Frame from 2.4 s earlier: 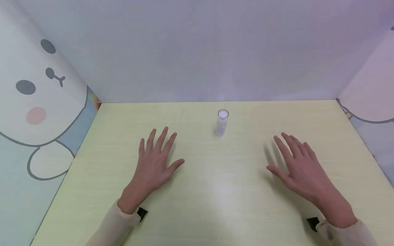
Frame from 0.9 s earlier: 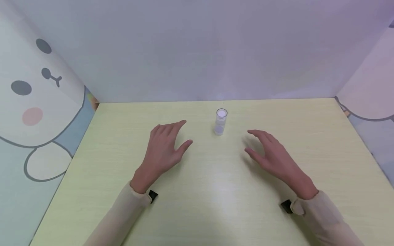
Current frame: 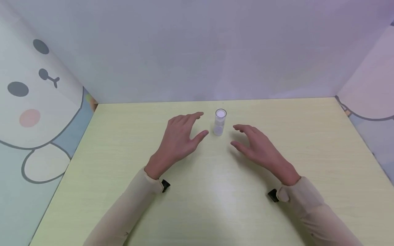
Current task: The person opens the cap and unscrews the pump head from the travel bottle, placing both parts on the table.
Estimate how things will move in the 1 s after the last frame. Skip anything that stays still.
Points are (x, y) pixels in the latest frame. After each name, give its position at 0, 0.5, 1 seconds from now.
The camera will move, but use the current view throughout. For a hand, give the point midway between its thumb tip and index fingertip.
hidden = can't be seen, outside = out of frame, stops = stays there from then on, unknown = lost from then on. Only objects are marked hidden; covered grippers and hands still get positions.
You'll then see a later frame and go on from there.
left hand: (204, 123) (211, 114) (217, 113)
right hand: (235, 136) (228, 131) (223, 129)

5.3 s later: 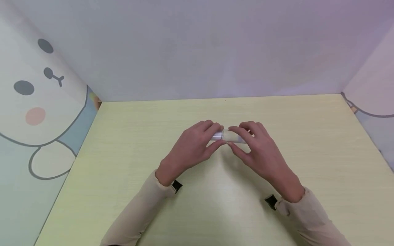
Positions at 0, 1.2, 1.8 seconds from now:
clear plastic cap: (216, 136) (212, 123) (210, 121)
white pump head: (218, 136) (219, 125) (221, 128)
left hand: (224, 138) (222, 126) (221, 125)

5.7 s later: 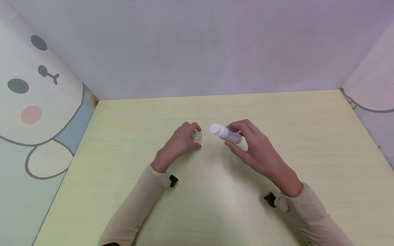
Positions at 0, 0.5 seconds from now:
left hand: (201, 139) (208, 131)

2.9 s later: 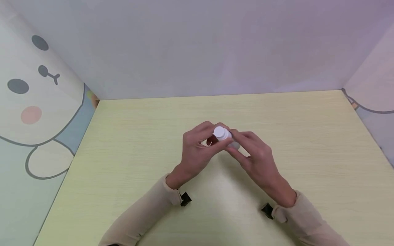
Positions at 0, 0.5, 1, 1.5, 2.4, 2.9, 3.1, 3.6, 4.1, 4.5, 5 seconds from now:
white pump head: (222, 134) (221, 135) (228, 134) (225, 139) (224, 142) (222, 146) (221, 147) (221, 148) (223, 145) stops
left hand: (231, 138) (230, 137) (235, 138) (234, 141) (229, 146) (227, 152) (228, 153) (232, 153) (227, 147) (227, 147) (226, 150)
right hand: (228, 142) (225, 143) (230, 142) (228, 147) (225, 148) (225, 152) (225, 152) (225, 151) (226, 149) stops

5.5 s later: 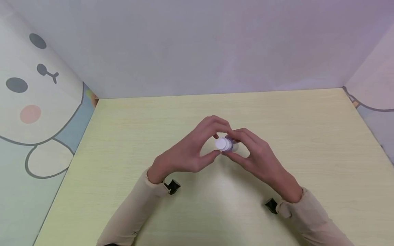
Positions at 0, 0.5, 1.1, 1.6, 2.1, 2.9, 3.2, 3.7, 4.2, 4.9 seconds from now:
left hand: (228, 144) (228, 147) (228, 154) (221, 146) (227, 146) (231, 149) (232, 152) (232, 148) (232, 152) (231, 149)

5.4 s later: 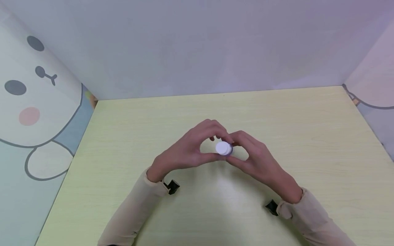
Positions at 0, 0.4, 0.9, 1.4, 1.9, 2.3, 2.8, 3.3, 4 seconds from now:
white pump head: (223, 148) (223, 148) (223, 148) (221, 150) (222, 149) (221, 149) (223, 144) (223, 138) hidden
left hand: (230, 153) (229, 153) (226, 150) (229, 153) (225, 151) (225, 153) (225, 150) (225, 141) unknown
right hand: (224, 152) (224, 153) (223, 153) (224, 155) (223, 155) (223, 155) (223, 154) (230, 157) unknown

